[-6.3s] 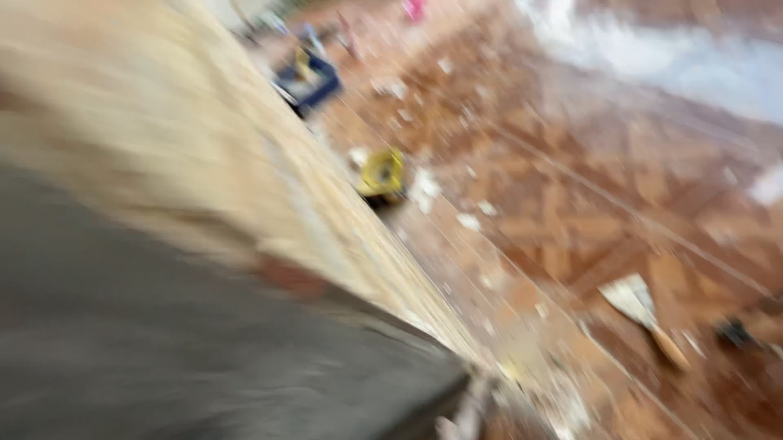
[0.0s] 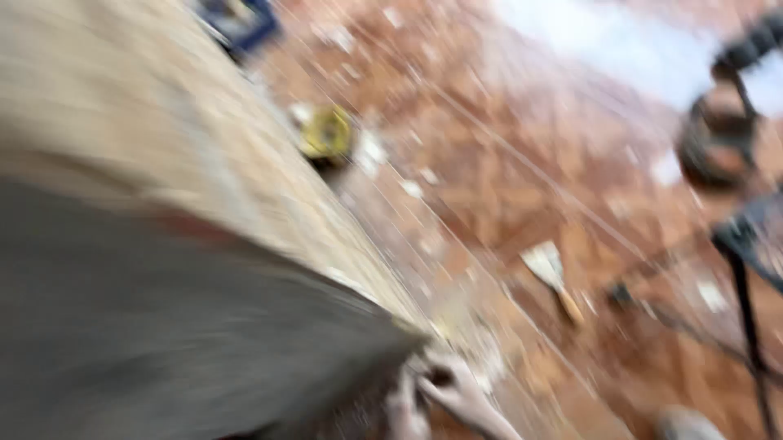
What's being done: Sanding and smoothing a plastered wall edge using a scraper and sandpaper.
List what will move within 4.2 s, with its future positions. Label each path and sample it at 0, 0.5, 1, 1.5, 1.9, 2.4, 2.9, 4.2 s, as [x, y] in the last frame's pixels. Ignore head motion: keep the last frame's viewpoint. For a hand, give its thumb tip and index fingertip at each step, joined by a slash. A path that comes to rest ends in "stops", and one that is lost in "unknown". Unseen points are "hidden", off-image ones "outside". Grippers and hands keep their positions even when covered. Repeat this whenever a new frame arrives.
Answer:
wide metal scraper with wooden handle: hidden hidden [526, 198] [424, 162] [358, 266] [340, 253] [332, 251] [336, 241]
rolled brown sandpaper: hidden hidden [346, 400] [141, 295] [168, 310] [190, 277] [166, 273] [190, 275]

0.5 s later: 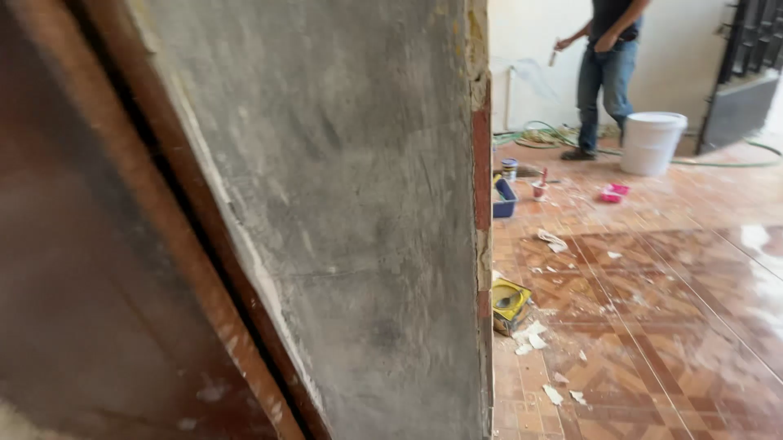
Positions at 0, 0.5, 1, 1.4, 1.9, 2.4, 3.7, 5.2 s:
wide metal scraper with wooden handle: hidden [673, 436] [625, 328] [531, 361] [529, 344] [525, 339] [531, 335] [526, 307]
rolled brown sandpaper: hidden [475, 435] [458, 288] [450, 302] [463, 296] [463, 286] [469, 295] [463, 279]

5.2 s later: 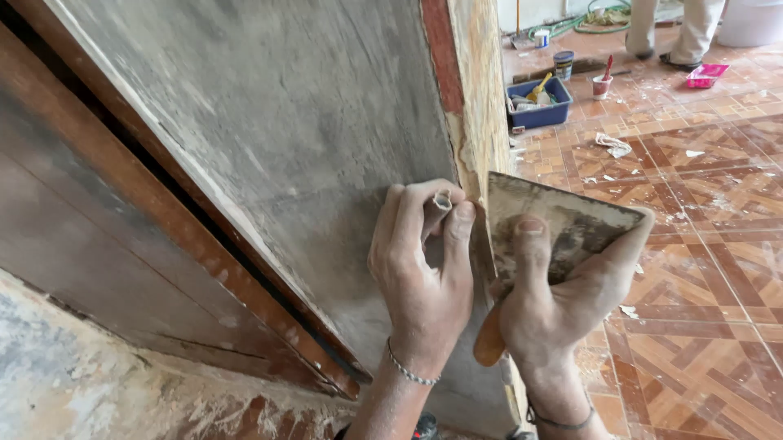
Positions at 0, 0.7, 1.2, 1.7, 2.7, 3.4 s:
wide metal scraper with wooden handle: [547, 251] [542, 274] [541, 272] [540, 275] [544, 266] [577, 261]
rolled brown sandpaper: [437, 208] [467, 276] [451, 269] [454, 271] [455, 260] [478, 280]
left hand: [469, 199]/[458, 200] [492, 242]/[478, 237] [489, 237]/[488, 263] [486, 237]/[489, 266] [488, 232]/[491, 257] [504, 248]/[507, 274]
right hand: [531, 227]/[588, 215] [525, 249]/[569, 232] [525, 248]/[565, 236] [532, 248]/[562, 242] [537, 236]/[566, 236] [579, 227]/[601, 234]

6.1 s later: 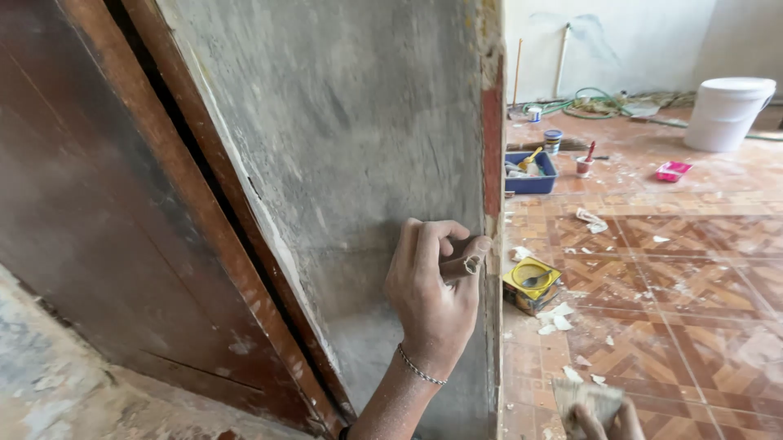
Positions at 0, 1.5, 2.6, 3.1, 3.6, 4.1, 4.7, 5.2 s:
wide metal scraper with wooden handle: [587, 409] [558, 244] [549, 262] [553, 265] [548, 257] [547, 273] [555, 260] [548, 250]
rolled brown sandpaper: [462, 266] [481, 233] [497, 270] [498, 280] [490, 271] [493, 280] [496, 267] [486, 256]
left hand: [490, 238]/[462, 234] [501, 199]/[489, 227] [510, 232]/[504, 254] [511, 240]/[508, 260] [505, 233]/[503, 257] [509, 246]/[505, 257] [513, 229]/[509, 257] [505, 222]/[499, 248]
right hand: [588, 401]/[600, 386] [541, 222]/[582, 202] [536, 239]/[567, 225] [539, 242]/[564, 232] [539, 235]/[566, 228] [535, 250]/[562, 239] [542, 231]/[569, 223] [535, 222]/[564, 217]

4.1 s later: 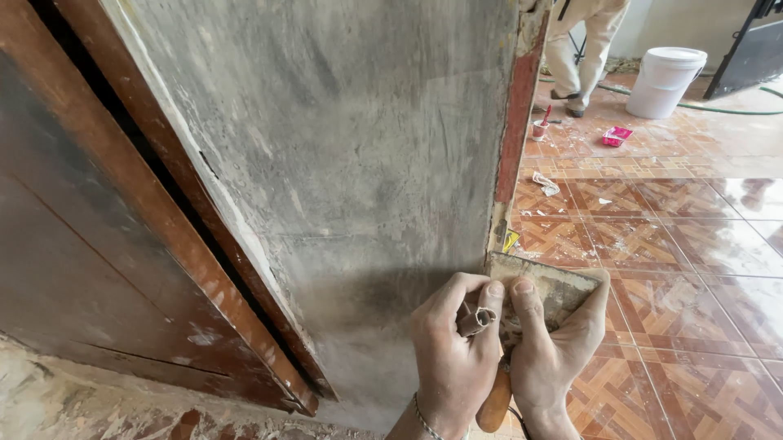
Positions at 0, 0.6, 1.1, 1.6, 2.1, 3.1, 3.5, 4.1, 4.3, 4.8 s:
wide metal scraper with wooden handle: [536, 308] [550, 301] [543, 289] [543, 283] [536, 280] [555, 293] [549, 297] [522, 282] [524, 275] [508, 253]
rolled brown sandpaper: [477, 321] [484, 311] [472, 300] [473, 291] [467, 287] [474, 299] [471, 296] [448, 276] [445, 266] [432, 240]
left hand: [497, 282]/[491, 292] [505, 267]/[498, 298] [497, 261]/[488, 289] [497, 250]/[490, 281] [492, 250]/[485, 284] [496, 268]/[486, 290] [496, 268]/[488, 297] [468, 236]/[464, 275] [468, 231]/[457, 279] [461, 209]/[455, 257]
right hand: [524, 281]/[554, 269] [536, 265]/[567, 257] [529, 255]/[562, 250] [530, 245]/[568, 234] [524, 247]/[560, 241] [523, 258]/[575, 224] [524, 267]/[566, 224] [515, 237]/[537, 229] [516, 230]/[541, 226] [505, 212]/[528, 201]

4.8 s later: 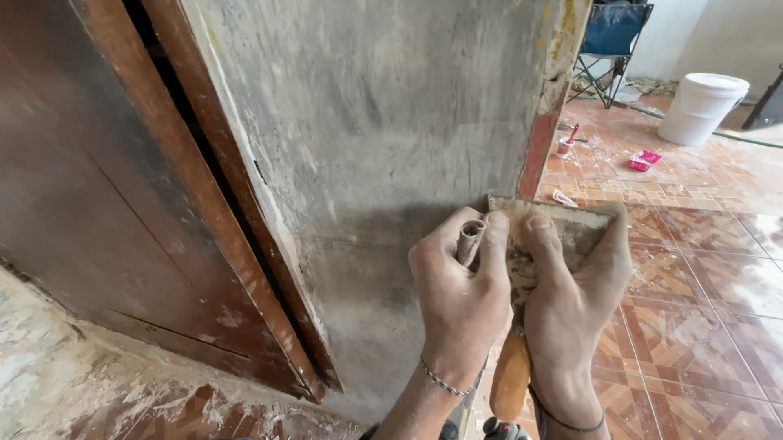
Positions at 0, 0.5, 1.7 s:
wide metal scraper with wooden handle: [538, 259] [555, 286] [554, 290]
rolled brown sandpaper: [470, 241] [498, 280] [488, 276]
left hand: [500, 215]/[489, 258] [527, 245]/[514, 266] [517, 248]/[500, 294]
right hand: [539, 222]/[562, 213] [550, 253]/[577, 249] [552, 256]/[581, 264]

